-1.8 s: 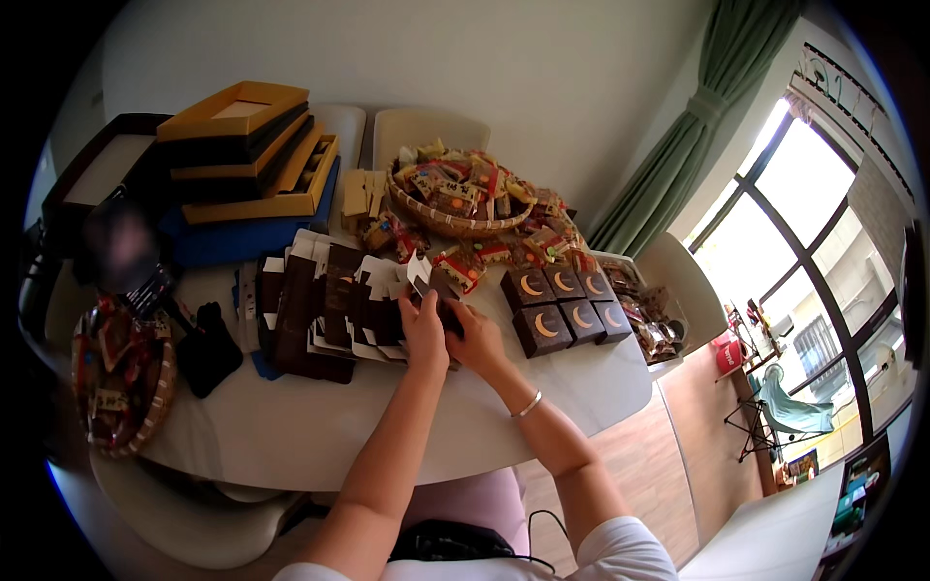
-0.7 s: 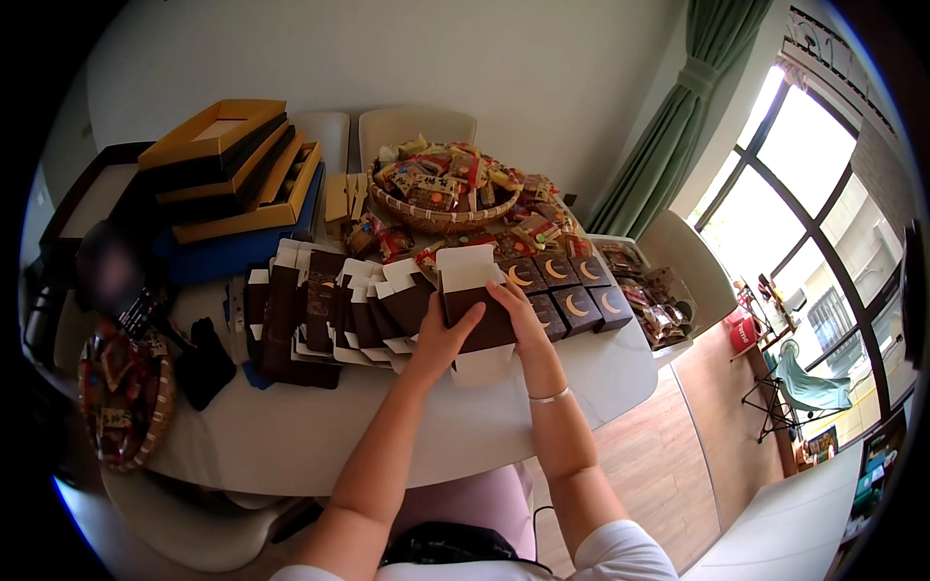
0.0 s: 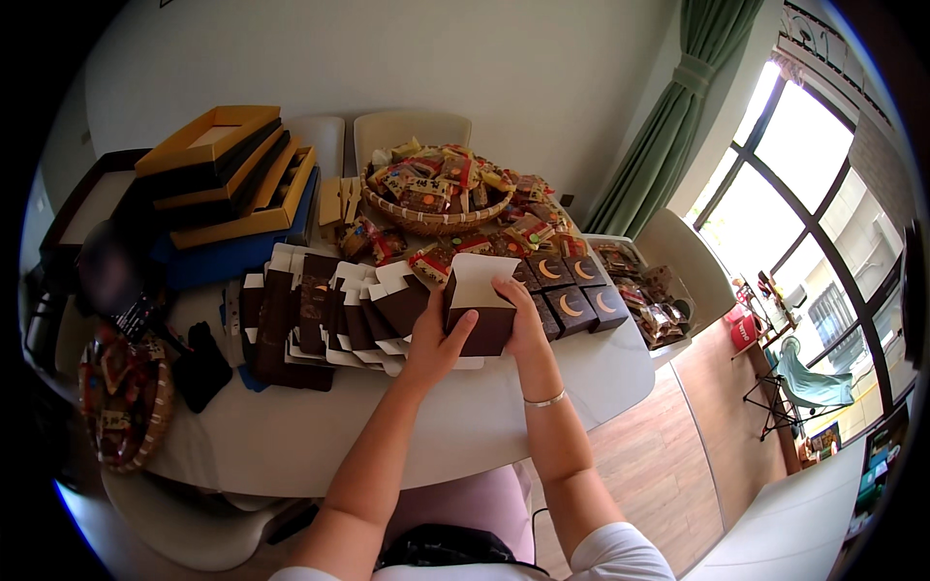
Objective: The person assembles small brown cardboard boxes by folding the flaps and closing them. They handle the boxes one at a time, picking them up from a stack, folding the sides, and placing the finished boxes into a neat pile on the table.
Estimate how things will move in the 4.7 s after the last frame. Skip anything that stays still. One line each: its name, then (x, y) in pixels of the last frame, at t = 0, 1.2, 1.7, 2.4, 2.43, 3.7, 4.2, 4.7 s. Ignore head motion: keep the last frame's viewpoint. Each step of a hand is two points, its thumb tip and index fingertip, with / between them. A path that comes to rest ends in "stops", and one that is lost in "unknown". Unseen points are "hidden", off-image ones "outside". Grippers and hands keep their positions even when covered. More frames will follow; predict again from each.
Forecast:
small brown cardboard box with crescent moon: (480, 317) (486, 317) (490, 316) (492, 305) (492, 303) (481, 300) (480, 302) (467, 282)
left hand: (473, 308)/(459, 284) (506, 353)/(463, 286) (508, 352)/(464, 283) (501, 340)/(453, 274) (499, 339)/(455, 274) (484, 333)/(452, 271) (479, 338)/(462, 269) (463, 300)/(431, 271)
right hand: (498, 277)/(481, 273) (501, 276)/(500, 271) (511, 280)/(502, 267) (545, 274)/(507, 270) (544, 274)/(507, 269) (501, 279)/(491, 264) (494, 286)/(488, 262) (497, 283)/(491, 253)

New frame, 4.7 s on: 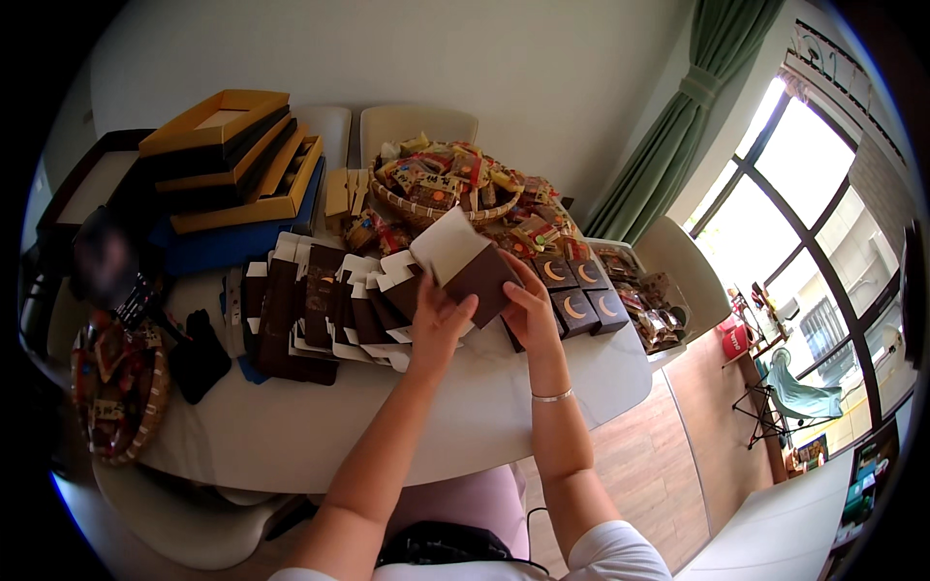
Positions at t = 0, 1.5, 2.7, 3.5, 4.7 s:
small brown cardboard box with crescent moon: (477, 280) (483, 307) (479, 303) (479, 299) (468, 308)
left hand: (474, 298)/(440, 268) (500, 316)/(444, 263) (488, 330)/(463, 278) (483, 328)/(463, 273) (483, 322)/(460, 276)
right hand: (506, 283)/(500, 253) (506, 284)/(498, 279) (485, 290)/(476, 268) (487, 286)/(478, 263) (469, 300)/(465, 279)

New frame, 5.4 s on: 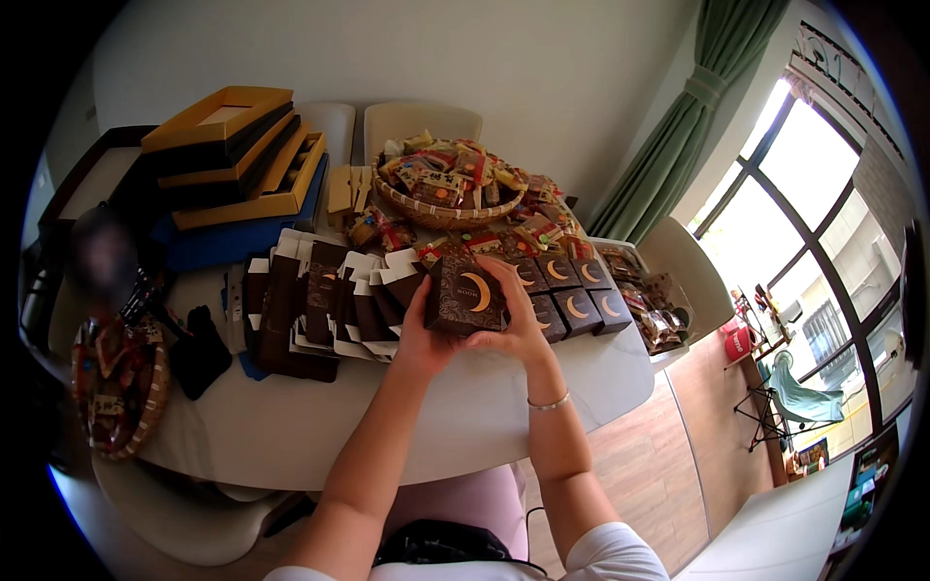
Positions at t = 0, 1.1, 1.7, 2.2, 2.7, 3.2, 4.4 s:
small brown cardboard box with crescent moon: (466, 295) (454, 284) (477, 276) (472, 292) (470, 281) stops
small brown cardboard box with crescent moon: (405, 290) (405, 290) (408, 290) (398, 291) (398, 288) (400, 290) (469, 277)
left hand: (426, 278)/(462, 273) (444, 291)/(434, 279) (467, 335)/(453, 294) (459, 342)/(443, 323) (463, 338)/(450, 316) (402, 299)/(373, 268) (439, 280)/(441, 252)
right hand: (466, 340)/(485, 256) (464, 327)/(490, 248) (474, 297)/(513, 266) (469, 314)/(507, 288) (468, 307)/(492, 287) (419, 336)/(436, 297) (490, 276)/(479, 268)

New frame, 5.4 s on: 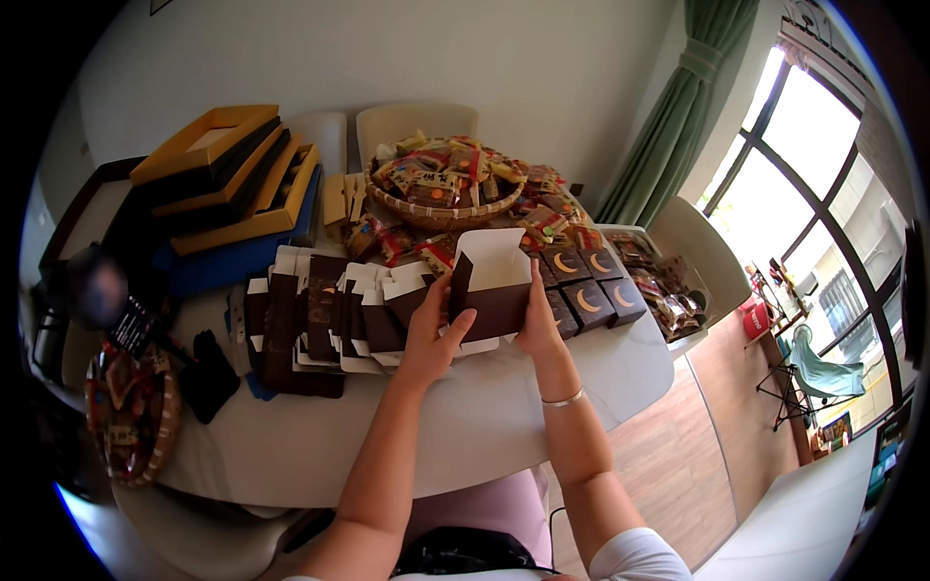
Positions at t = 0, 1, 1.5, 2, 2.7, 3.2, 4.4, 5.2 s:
small brown cardboard box with crescent moon: (490, 295) (503, 334) (495, 324) (501, 321) (495, 315) (494, 318) (500, 309) (506, 313)
left hand: (471, 306)/(455, 272) (486, 308)/(492, 296) (517, 359)/(471, 284) (513, 350)/(480, 284) (518, 346)/(456, 271) (514, 344)/(456, 276) (515, 343)/(467, 278) (512, 346)/(477, 278)
right hand: (532, 261)/(493, 262) (512, 283)/(506, 276) (505, 282)/(500, 281) (509, 282)/(496, 267) (506, 284)/(491, 274) (492, 296)/(481, 282) (514, 280)/(498, 267) (511, 283)/(519, 282)

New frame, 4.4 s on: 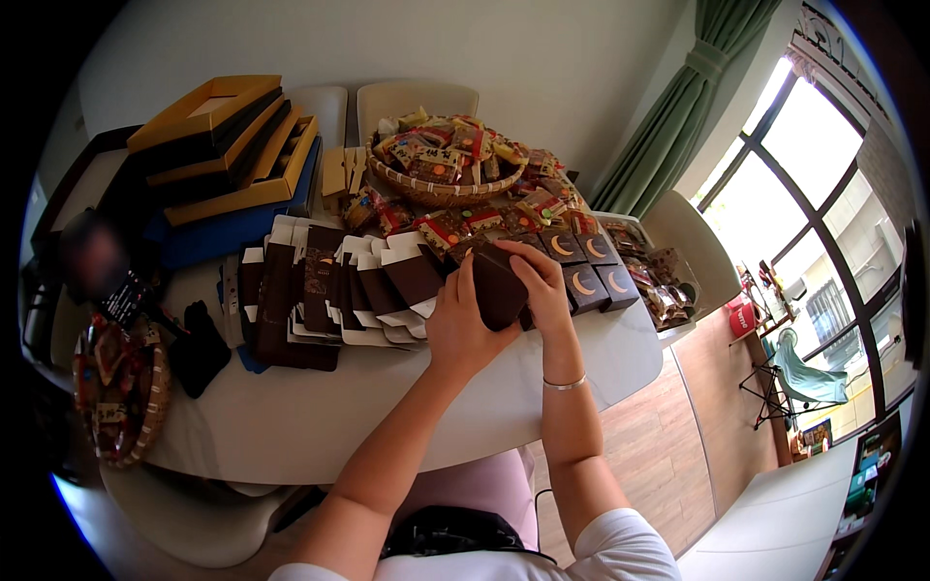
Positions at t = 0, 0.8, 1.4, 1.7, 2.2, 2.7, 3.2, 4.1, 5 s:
small brown cardboard box with crescent moon: (498, 286) (504, 290) (506, 294) (497, 285) (498, 292) (527, 257) (495, 264) (492, 291) (495, 290)
left hand: (511, 321)/(468, 254) (508, 324)/(477, 255) (507, 327)/(480, 259) (512, 317)/(463, 252) (508, 324)/(476, 251) (497, 288)/(431, 240) (485, 275)/(469, 251) (473, 274)/(476, 271) (507, 325)/(471, 259)
right hand: (513, 259)/(498, 245) (510, 262)/(518, 261) (512, 261)/(518, 268) (516, 256)/(502, 250) (516, 266)/(504, 260) (544, 255)/(549, 217) (521, 267)/(512, 240) (523, 262)/(504, 256) (507, 258)/(497, 260)

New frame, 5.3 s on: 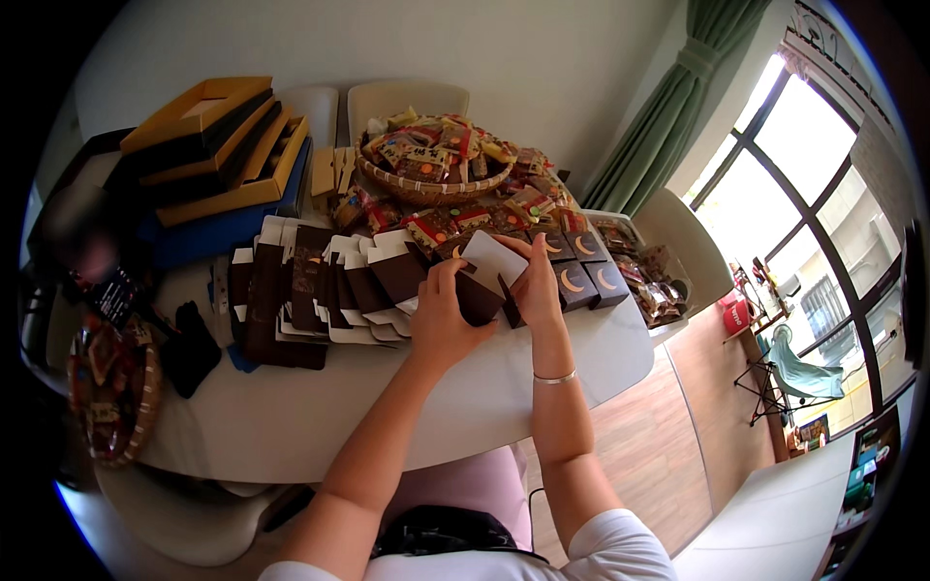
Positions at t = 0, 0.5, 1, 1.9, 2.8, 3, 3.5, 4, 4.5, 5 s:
small brown cardboard box with crescent moon: (481, 289) (478, 287) (475, 285) (470, 279) (461, 280) (459, 282) (449, 270) (470, 266) (486, 307) (484, 310)
left hand: (492, 321)/(462, 263) (495, 318)/(455, 256) (489, 315)/(451, 251) (485, 311)/(440, 243) (483, 301)/(442, 241) (484, 298)/(443, 247) (431, 259)/(456, 250) (449, 261)/(450, 255) (427, 326)/(430, 304) (452, 321)/(456, 283)
right hand: (522, 237)/(496, 236) (486, 264)/(483, 239) (493, 252)/(482, 239) (480, 267)/(468, 245) (465, 283)/(458, 246) (464, 282)/(455, 255) (462, 314)/(472, 232) (471, 304)/(482, 229) (504, 334)/(487, 285) (495, 344)/(467, 294)

